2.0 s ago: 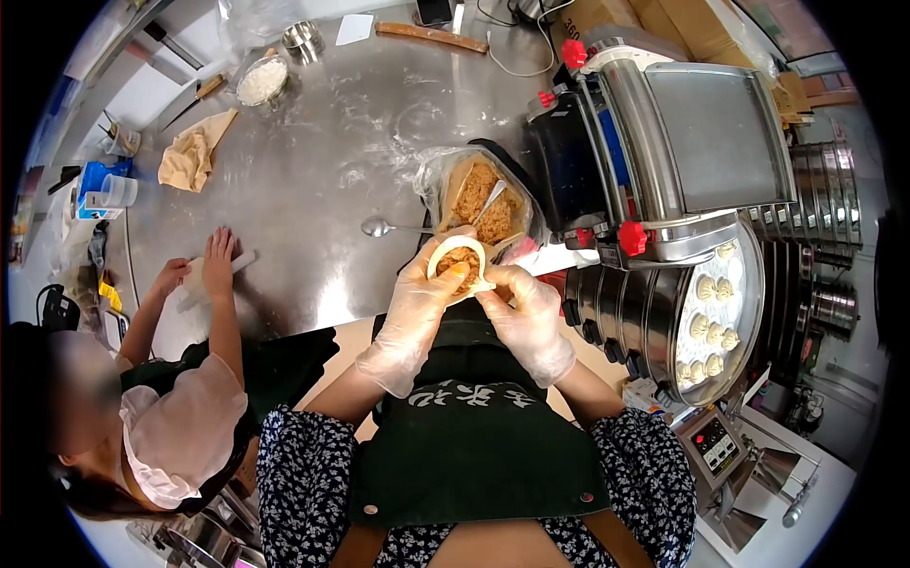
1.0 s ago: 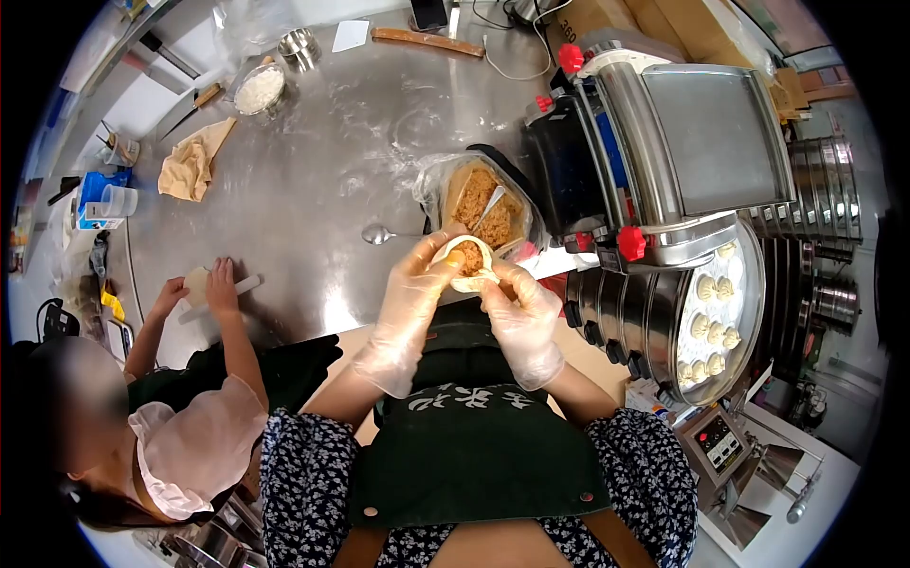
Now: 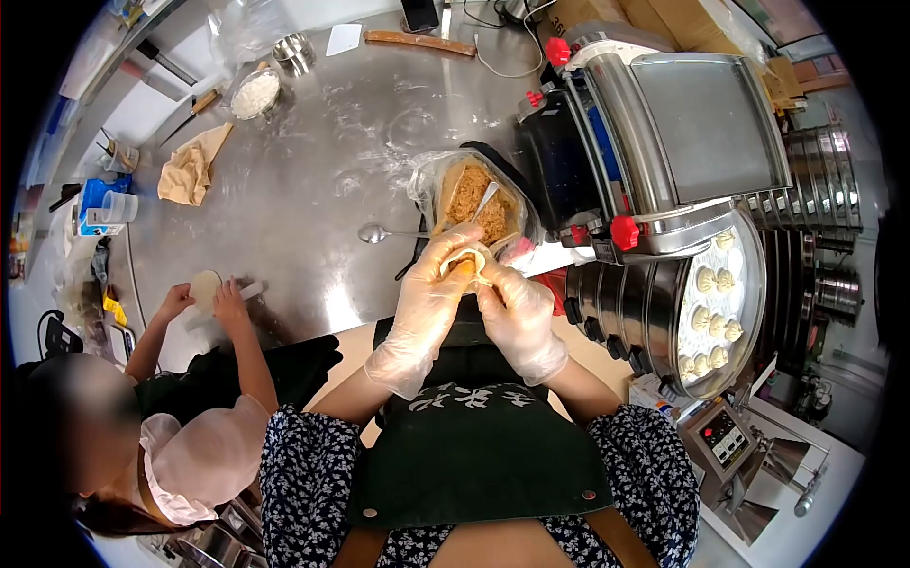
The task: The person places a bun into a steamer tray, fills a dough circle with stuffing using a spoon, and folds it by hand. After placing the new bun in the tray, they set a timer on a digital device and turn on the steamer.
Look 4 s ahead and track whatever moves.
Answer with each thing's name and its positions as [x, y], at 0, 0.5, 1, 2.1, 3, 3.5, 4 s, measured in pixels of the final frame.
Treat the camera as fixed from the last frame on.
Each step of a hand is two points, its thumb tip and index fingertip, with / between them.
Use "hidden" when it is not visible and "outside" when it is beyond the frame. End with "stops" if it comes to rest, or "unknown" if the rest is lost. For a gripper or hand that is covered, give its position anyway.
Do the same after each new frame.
pleated stuffed dough bun: [465, 264] [470, 270] [481, 262] [475, 264] [500, 294] [530, 262] [556, 297]
left hand: [471, 266]/[475, 232] [464, 269]/[474, 230] [481, 260]/[482, 223] [422, 230]/[482, 224] [493, 211]/[558, 261] [482, 219]/[545, 220] [534, 224]/[585, 258]
right hand: [483, 285]/[485, 258] [484, 286]/[485, 259] [486, 272]/[490, 250] [493, 269]/[502, 252] [528, 308]/[513, 298] [538, 286]/[549, 242] [578, 313]/[569, 296]

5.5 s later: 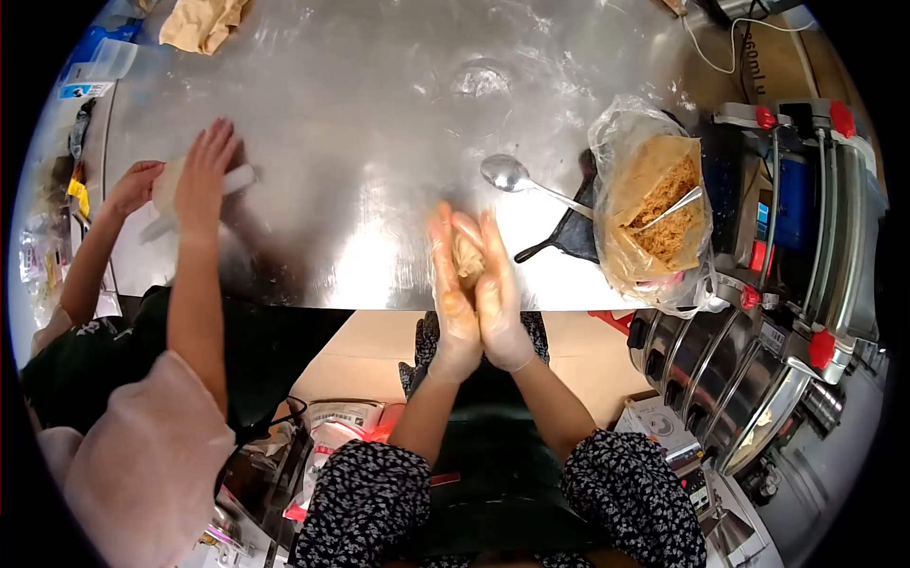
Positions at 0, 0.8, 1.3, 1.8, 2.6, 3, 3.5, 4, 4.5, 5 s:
pleated stuffed dough bun: [466, 256] [469, 243] [473, 238] [477, 238] [478, 230] stops
small metal stuffing spoon: [668, 212] [668, 212] [668, 212] [668, 212] [668, 212] [668, 210] [662, 216] [651, 219] [671, 210] [671, 210]
left hand: [431, 308]/[423, 216] [420, 277]/[418, 203] [419, 283]/[429, 208] [424, 275]/[437, 204] [451, 281]/[413, 208] [576, 286]/[555, 237] [617, 278]/[606, 238] [592, 271]/[583, 233] [514, 279]/[473, 252] [491, 249]/[468, 230]
right hand: [499, 276]/[498, 206] [519, 266]/[494, 200] [529, 244]/[488, 190] [528, 241]/[481, 191] [506, 279]/[536, 218] [704, 207]/[721, 213] [704, 183]/[717, 169] [690, 178]/[699, 166] [672, 218]/[680, 191] [520, 260]/[520, 225]

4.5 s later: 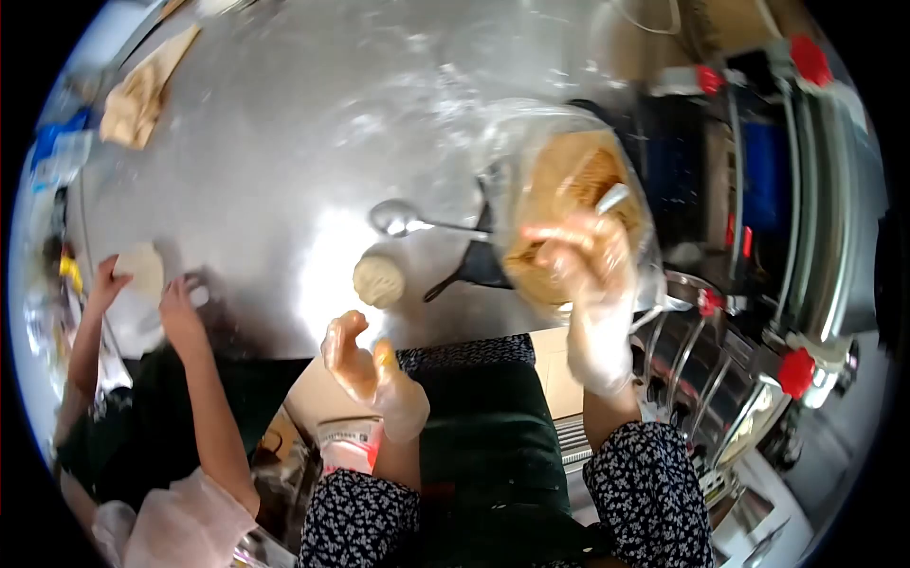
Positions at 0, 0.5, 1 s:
left hand: [387, 338]/[344, 320] [385, 301]/[350, 292] [386, 301]/[365, 290]
right hand: [553, 251]/[561, 215] [405, 311]/[390, 284] [406, 304]/[389, 289]

